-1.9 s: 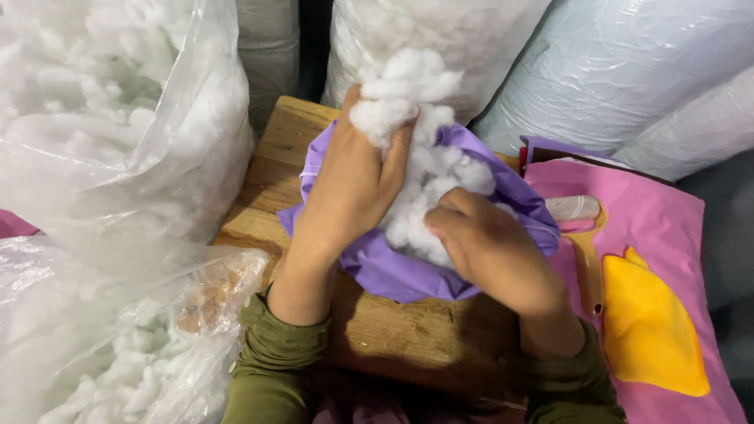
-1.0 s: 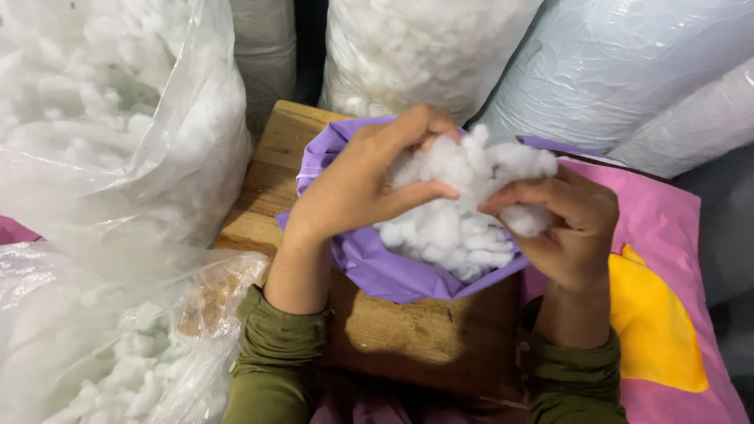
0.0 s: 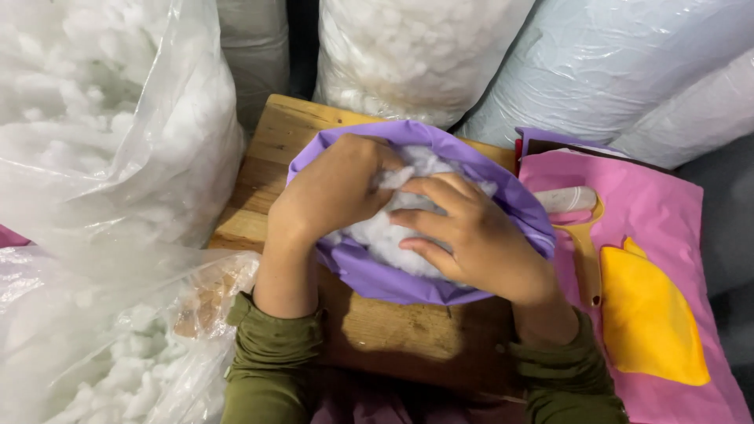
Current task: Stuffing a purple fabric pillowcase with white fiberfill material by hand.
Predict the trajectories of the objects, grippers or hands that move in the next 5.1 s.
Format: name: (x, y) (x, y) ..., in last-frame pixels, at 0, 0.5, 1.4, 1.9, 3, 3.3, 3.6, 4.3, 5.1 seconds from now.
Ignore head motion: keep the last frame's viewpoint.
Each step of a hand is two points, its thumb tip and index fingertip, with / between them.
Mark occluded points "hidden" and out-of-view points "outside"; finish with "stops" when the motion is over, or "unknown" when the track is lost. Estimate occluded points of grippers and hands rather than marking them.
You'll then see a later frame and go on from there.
purple fabric pillowcase: (418, 214) (418, 214) (418, 214) (418, 214) (418, 214) (418, 214) (418, 214) (437, 230) (444, 223)
clump of white fiberfill: (401, 188) (432, 159) (470, 189) (423, 201) hidden hidden hidden hidden hidden
left hand: (384, 188)/(393, 184) (437, 132)/(444, 126) (420, 172)/(449, 151) (413, 207)/(422, 174) (417, 228)/(411, 181) (421, 216)/(422, 170) (345, 142)/(329, 116) (289, 174)/(320, 174) (250, 143)/(283, 132)
right hand: (410, 242)/(405, 220) (448, 215)/(461, 178) (512, 185)/(501, 183) (443, 207)/(425, 191) (424, 223)/(417, 189) (473, 210)/(464, 173) (588, 153)/(564, 141) (565, 207)/(540, 197) (622, 186)/(635, 170)

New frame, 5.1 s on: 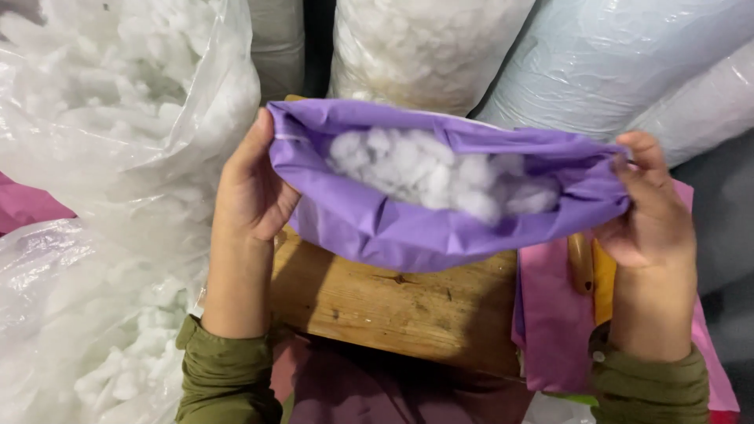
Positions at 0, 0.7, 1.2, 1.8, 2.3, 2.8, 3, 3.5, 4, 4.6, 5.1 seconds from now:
purple fabric pillowcase: (442, 188) (433, 196) (420, 201) (420, 201) (420, 201) (420, 201) (420, 201) (427, 198) (419, 206) (414, 189) (414, 189)
left hand: (280, 120)/(307, 114) (365, 146)/(352, 130) (377, 206)/(386, 199) (387, 156)/(395, 149) (354, 201)/(359, 183) (413, 210)/(421, 163) (402, 288)/(388, 257) (371, 249)/(354, 221) (348, 176)/(354, 154) (269, 120)/(280, 91) (128, 391)/(111, 391)
right hand: (599, 166)/(611, 151) (550, 167)/(552, 162) (478, 204)/(458, 170) (429, 205)/(421, 172) (440, 219)/(415, 190) (448, 202)/(446, 189) (468, 293)/(467, 253) (544, 231)/(533, 223) (512, 181)/(510, 163) (535, 133)/(525, 129) (214, 357)/(206, 358)

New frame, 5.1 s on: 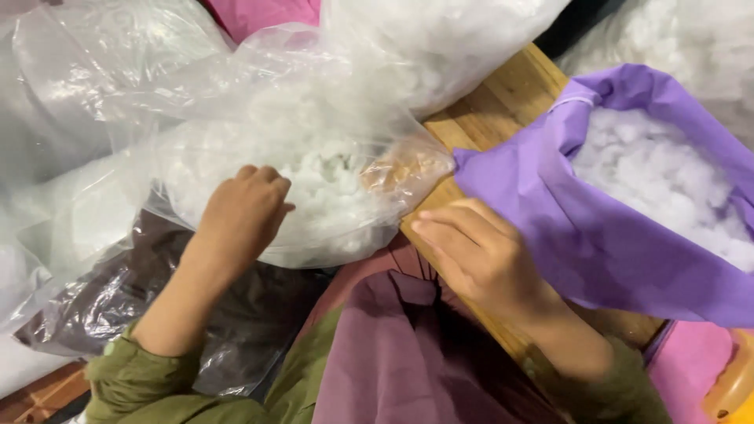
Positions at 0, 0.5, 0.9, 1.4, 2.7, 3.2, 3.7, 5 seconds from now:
purple fabric pillowcase: (624, 206) (624, 206) (624, 206) (624, 206) (624, 206) (624, 206) (624, 206) (655, 216)
clump of white fiberfill: hidden hidden (305, 173) (279, 153) (309, 136) (375, 135) outside outside
left hand: (292, 208)/(282, 199) (260, 232)/(242, 220) (252, 175)/(239, 157) (316, 218)/(257, 81) (254, 167)/(245, 116) (274, 181)/(285, 139) (459, 218)/(497, 142) (697, 144)/(704, 142)
right hand: (427, 231)/(418, 228) (293, 224)/(281, 189) (339, 185)/(315, 172) (273, 177)/(298, 151) (374, 153)/(348, 142) (385, 158)/(387, 140) outside outside

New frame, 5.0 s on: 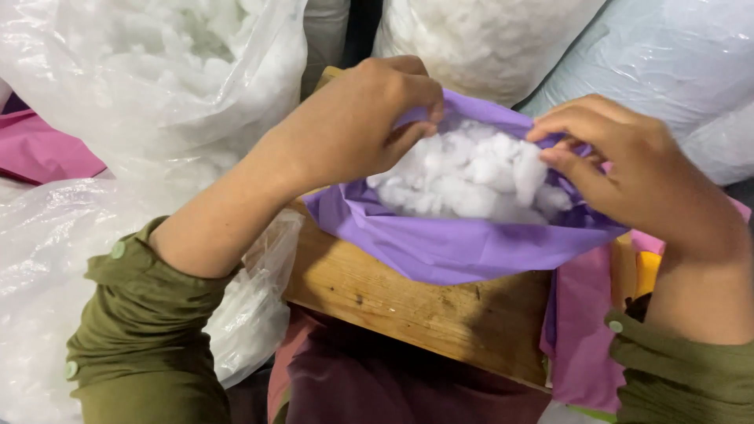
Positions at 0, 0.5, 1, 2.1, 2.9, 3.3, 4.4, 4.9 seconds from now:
clump of white fiberfill: hidden hidden hidden (131, 302) (521, 149) (487, 136) (472, 145) (479, 172)
left hand: (437, 132)/(443, 126) (406, 183)/(432, 136) (143, 302)/(141, 326) (189, 343)/(73, 250) (452, 169)/(496, 136) (422, 143)/(456, 121) (389, 152)/(422, 135) (445, 189)/(476, 148)
right hand: (530, 167)/(516, 150) (500, 209)/(478, 157) (273, 289)/(265, 294) (149, 308)/(100, 288) (555, 174)/(564, 146) (552, 165)/(552, 132) (531, 201)/(550, 184) (497, 180)/(487, 161)

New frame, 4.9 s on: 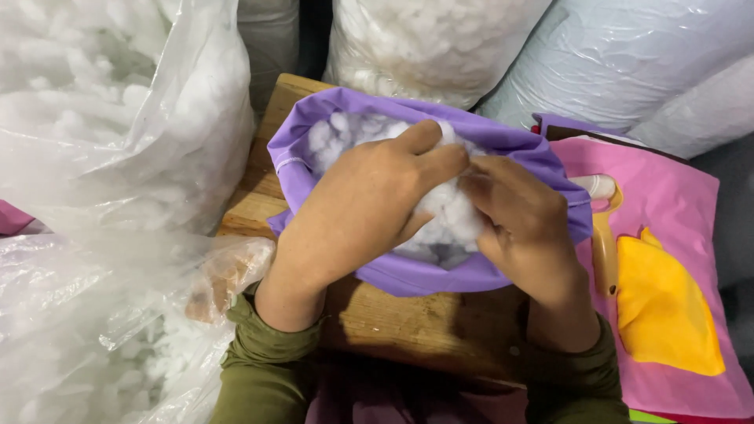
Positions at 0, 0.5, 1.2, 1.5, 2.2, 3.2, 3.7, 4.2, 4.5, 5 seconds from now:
clump of white fiberfill: (448, 194) (430, 189) (458, 156) (464, 179) (430, 180) hidden hidden hidden hidden hidden
left hand: (414, 215)/(440, 173) (384, 192)/(415, 160) (395, 174)/(446, 126) (435, 205)/(489, 104) (377, 189)/(428, 152) (388, 174)/(386, 171) (416, 172)/(412, 139) (415, 186)/(421, 176) (386, 182)/(377, 186) (420, 208)/(425, 177)
right hand: (467, 199)/(454, 181) (464, 211)/(451, 185) (483, 155)/(491, 182) (483, 171)/(489, 181) (442, 209)/(456, 176) (467, 205)/(467, 203) (483, 240)/(468, 216) (462, 216)/(454, 199) (497, 228)/(487, 208) (499, 199)/(489, 171)

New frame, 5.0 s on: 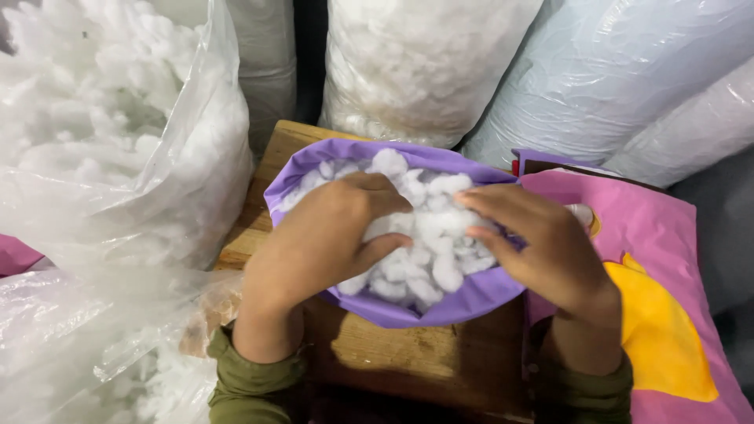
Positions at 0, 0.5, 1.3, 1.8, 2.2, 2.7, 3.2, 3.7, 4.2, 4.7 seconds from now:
purple fabric pillowcase: (406, 233) (414, 227) (445, 160) (475, 203) (451, 205) (435, 223) (428, 226) (409, 228) (394, 233) (394, 233)
left hand: (400, 236)/(404, 207) (309, 181)/(294, 190) (291, 98)/(293, 59) (297, 96)/(299, 36) (285, 96)/(295, 53) (267, 128)/(262, 110) (279, 157)/(272, 148) (256, 151)/(275, 132) (389, 225)/(404, 171) (292, 296)/(309, 250)
right hand: (473, 226)/(461, 201) (516, 204)/(501, 203) (636, 144)/(622, 132) (683, 164)/(708, 152) (628, 170)/(625, 161) (611, 166)/(607, 157) (617, 193)/(632, 186) (605, 199)/(589, 191) (428, 309)/(417, 272) (445, 249)/(450, 246)

